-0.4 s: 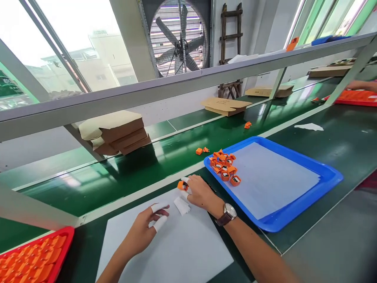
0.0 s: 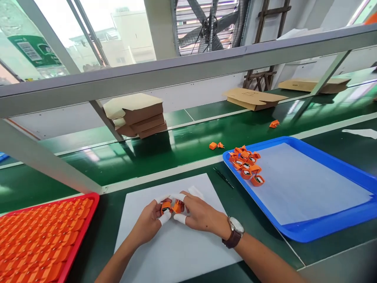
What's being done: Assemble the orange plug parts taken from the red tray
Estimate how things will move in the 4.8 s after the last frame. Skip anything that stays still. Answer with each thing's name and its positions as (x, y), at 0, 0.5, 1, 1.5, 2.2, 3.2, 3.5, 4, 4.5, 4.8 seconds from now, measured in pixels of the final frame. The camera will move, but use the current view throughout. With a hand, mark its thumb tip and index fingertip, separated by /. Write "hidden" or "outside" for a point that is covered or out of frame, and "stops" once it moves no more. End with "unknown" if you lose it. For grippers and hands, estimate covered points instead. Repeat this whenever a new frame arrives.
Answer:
orange two-pin plug: (172, 207) (160, 211) (163, 210) (166, 209) (168, 213) (163, 220) (161, 221) (162, 219) stops
orange two-pin plug: (216, 145) (216, 145) (216, 145) (216, 145) (216, 145) (216, 145) (159, 163) (185, 173) (205, 184) (205, 184)
left hand: (171, 211)/(173, 196) (163, 216)/(164, 208) (162, 215)/(165, 206) (165, 218)/(167, 202) (167, 218)/(170, 207) (164, 223)/(168, 212) (165, 224)/(167, 216) (164, 223)/(167, 216) (165, 222)/(166, 211) (164, 221)/(165, 212)
right hand: (177, 217)/(172, 205) (172, 214)/(167, 210) (173, 217)/(165, 207) (174, 212)/(170, 205) (174, 214)/(170, 212) (167, 179)/(165, 173) (161, 166)/(158, 159) (189, 177)/(178, 173) (177, 214)/(171, 203) (171, 217)/(167, 212)

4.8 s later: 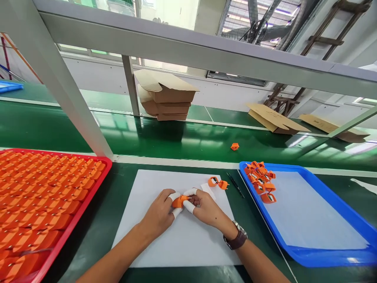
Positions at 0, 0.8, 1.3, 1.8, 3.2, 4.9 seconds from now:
orange two-pin plug: (180, 202) (183, 200) (183, 200) (186, 201) (172, 196) hidden
orange two-pin plug: (235, 146) (235, 146) (235, 146) (235, 146) (190, 142) (187, 193)
left hand: (176, 205)/(181, 197) (179, 204)/(185, 196) (180, 205)/(185, 193) (183, 206)/(190, 194) (171, 203)/(172, 195) unknown
right hand: (186, 203)/(182, 197) (185, 201)/(185, 198) (187, 202)/(185, 197) (188, 202)/(188, 201) (190, 146)/(190, 140) unknown

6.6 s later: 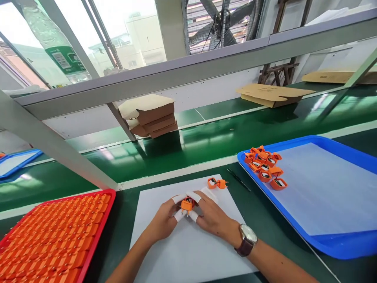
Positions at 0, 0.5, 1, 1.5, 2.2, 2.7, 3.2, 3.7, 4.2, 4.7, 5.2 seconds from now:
orange two-pin plug: (187, 204) (177, 212) (182, 216) (181, 215) (184, 217) stops
left hand: (185, 212)/(190, 195) (175, 218)/(178, 202) (175, 217)/(179, 204) (175, 214)/(178, 207) (180, 221)/(180, 209) (180, 219)/(182, 211) (182, 222)/(180, 211) (182, 221)/(181, 212) (181, 222)/(181, 208) stops
right hand: (192, 211)/(185, 197) (188, 216)/(180, 206) (187, 217)/(184, 213) (185, 218)/(182, 212) (187, 217)/(182, 213) (185, 215)/(180, 213) (185, 217)/(180, 212) (184, 215)/(181, 212) (187, 217)/(182, 212) (185, 216)/(181, 211) (184, 215)/(183, 212)

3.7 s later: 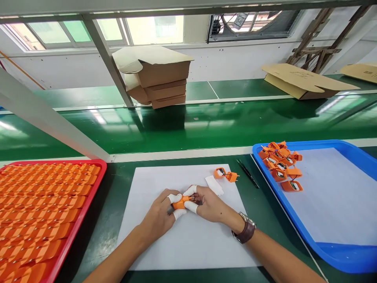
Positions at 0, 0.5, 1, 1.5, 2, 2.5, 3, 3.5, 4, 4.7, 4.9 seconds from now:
orange two-pin plug: (226, 175) (226, 175) (226, 175) (226, 175) (226, 175) (226, 175) (226, 175) (226, 175) (226, 175) (182, 201) (183, 201)
orange two-pin plug: (182, 203) (181, 202) (183, 203) (184, 202) (182, 201) (183, 199) (179, 201) (183, 204) (183, 197) (235, 172) (235, 172)
left hand: (182, 208)/(183, 199) (181, 209)/(183, 196) (181, 208)/(186, 196) (180, 207)/(186, 197) (181, 209)/(185, 194) (181, 211)/(182, 194) (179, 207)/(182, 196) (176, 211)/(185, 199) (175, 207)/(182, 191) (180, 210)/(184, 193) (182, 211)/(184, 195)
right hand: (186, 204)/(183, 200) (189, 206)/(183, 200) (186, 204)/(183, 199) (186, 203)/(184, 199) (186, 205)/(181, 196) (192, 200)/(187, 191) (184, 214)/(182, 203) (180, 216)/(181, 206) (185, 213)/(181, 199) (198, 201)/(187, 190) (193, 203)/(186, 194)

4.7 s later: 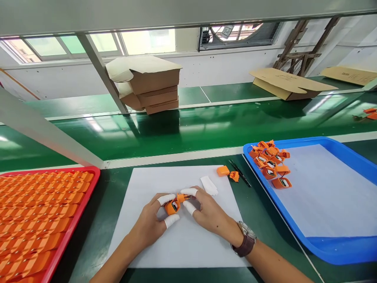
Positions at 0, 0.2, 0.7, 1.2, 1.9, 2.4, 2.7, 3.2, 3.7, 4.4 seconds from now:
orange two-pin plug: (175, 204) (176, 205) (175, 207) (179, 206) (170, 203) (168, 204) (168, 204) (171, 206) (175, 205) (159, 196)
orange two-pin plug: (227, 173) (227, 173) (227, 173) (227, 173) (220, 172) (211, 176) (215, 178) stops
left hand: (174, 214)/(176, 196) (175, 214)/(176, 197) (173, 212)/(175, 199) (171, 211)/(177, 202) (171, 211)/(171, 199) (168, 214)/(169, 200) (167, 212)/(167, 199) (167, 213)/(171, 199) (171, 210)/(176, 200) (158, 204)/(160, 189)
right hand: (190, 203)/(179, 192) (185, 205)/(178, 196) (181, 210)/(176, 203) (181, 210)/(175, 206) (226, 178)/(213, 166) (222, 180)/(215, 182) (191, 199)/(183, 189) (175, 209)/(170, 207) (178, 207)/(172, 204) (172, 226)/(172, 197)

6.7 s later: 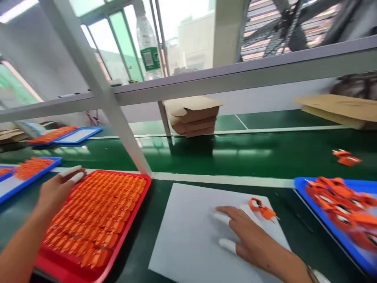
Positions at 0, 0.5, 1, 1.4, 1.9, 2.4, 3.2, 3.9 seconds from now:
orange two-pin plug: (262, 209) (264, 208) (239, 220) (220, 225) (217, 222) (217, 222) (220, 220) (221, 222)
right hand: (227, 241)/(222, 228) (272, 214)/(269, 214) (244, 227)/(232, 209) (232, 239)/(220, 216) (232, 229)/(223, 218) (228, 229)/(223, 215) (227, 225)/(227, 215) (230, 226)/(226, 219)

